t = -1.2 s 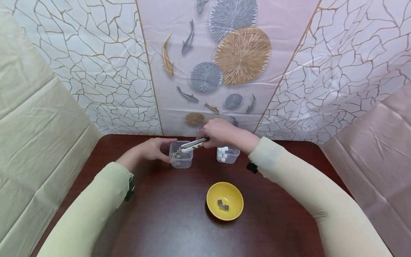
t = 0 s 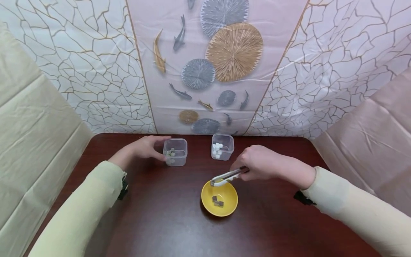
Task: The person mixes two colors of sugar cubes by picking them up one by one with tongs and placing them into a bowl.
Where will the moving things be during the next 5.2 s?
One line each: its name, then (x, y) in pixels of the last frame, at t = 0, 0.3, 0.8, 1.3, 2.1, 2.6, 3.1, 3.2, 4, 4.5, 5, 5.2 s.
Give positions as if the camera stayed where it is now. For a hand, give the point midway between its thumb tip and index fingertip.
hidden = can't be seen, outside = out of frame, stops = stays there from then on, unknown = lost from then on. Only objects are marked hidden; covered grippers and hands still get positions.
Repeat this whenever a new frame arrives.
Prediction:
white and metal tongs: (229, 176) (227, 186) (224, 187) (210, 165) (190, 139) (182, 143) (179, 147) stops
brown sugar cube: (212, 183) (212, 194) (216, 198) stops
right hand: (241, 174) (240, 183) (236, 184) (221, 163) (199, 137) (196, 142) (191, 145) stops

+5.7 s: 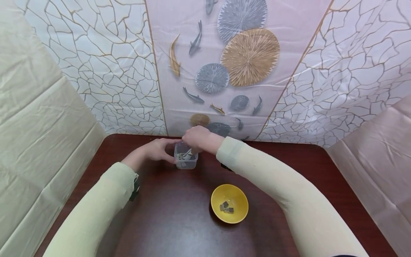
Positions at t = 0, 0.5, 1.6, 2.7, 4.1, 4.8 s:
white and metal tongs: (189, 152) (189, 150) (188, 148) (189, 149) (201, 146) (227, 164)
brown sugar cube: hidden hidden hidden hidden (188, 152) (211, 170)
right hand: (197, 150) (199, 146) (197, 147) (198, 147) (212, 146) (240, 163)

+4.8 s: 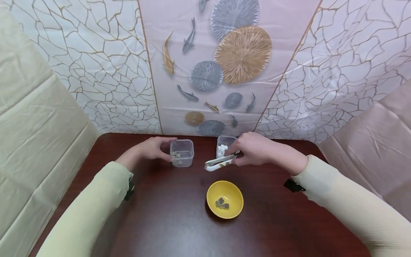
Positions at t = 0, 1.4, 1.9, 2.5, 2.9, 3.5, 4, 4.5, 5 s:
white and metal tongs: (222, 161) (231, 178) (208, 149) (191, 143) (186, 146) (184, 147) (185, 148) (183, 147) (189, 142)
brown sugar cube: (206, 167) (219, 197) stops
right hand: (235, 159) (242, 177) (217, 148) (202, 143) (197, 145) (195, 145) (195, 147) (194, 146) (199, 142)

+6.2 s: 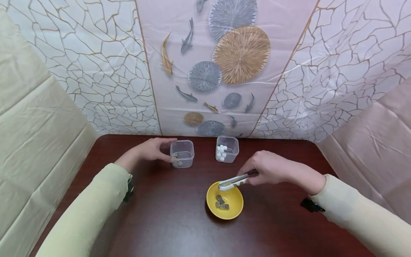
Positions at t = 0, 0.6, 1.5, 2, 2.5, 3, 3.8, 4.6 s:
white and metal tongs: (236, 180) (230, 182) (194, 142) (188, 147) (184, 149) (185, 148) (184, 148) (205, 148)
brown sugar cube: (220, 186) (215, 201) stops
brown sugar cube: hidden hidden hidden hidden hidden hidden (175, 154) (189, 153)
right hand: (247, 178) (240, 180) (204, 140) (201, 144) (194, 147) (195, 145) (197, 145) (214, 147)

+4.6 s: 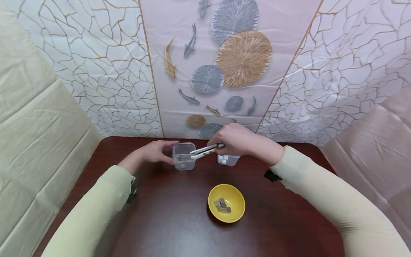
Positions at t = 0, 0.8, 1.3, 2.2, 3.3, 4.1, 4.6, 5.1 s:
white and metal tongs: (207, 150) (236, 185) (238, 194) (205, 149) (186, 151) stops
brown sugar cube: (191, 155) (219, 191) (221, 201) (221, 201) hidden hidden hidden hidden
right hand: (216, 149) (247, 182) (250, 191) (214, 147) (196, 149) stops

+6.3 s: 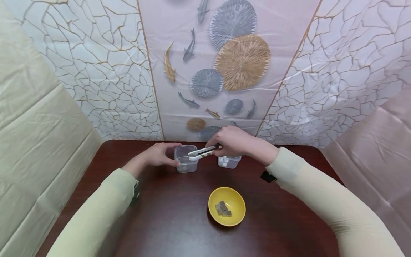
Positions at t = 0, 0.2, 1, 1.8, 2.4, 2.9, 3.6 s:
white and metal tongs: (205, 151) (213, 158) (240, 186) (240, 190) (211, 158) (196, 147) (189, 154)
brown sugar cube: (189, 156) (196, 162) (224, 193) (229, 207) stops
right hand: (214, 150) (222, 156) (252, 184) (252, 188) (220, 155) (207, 146) (198, 152)

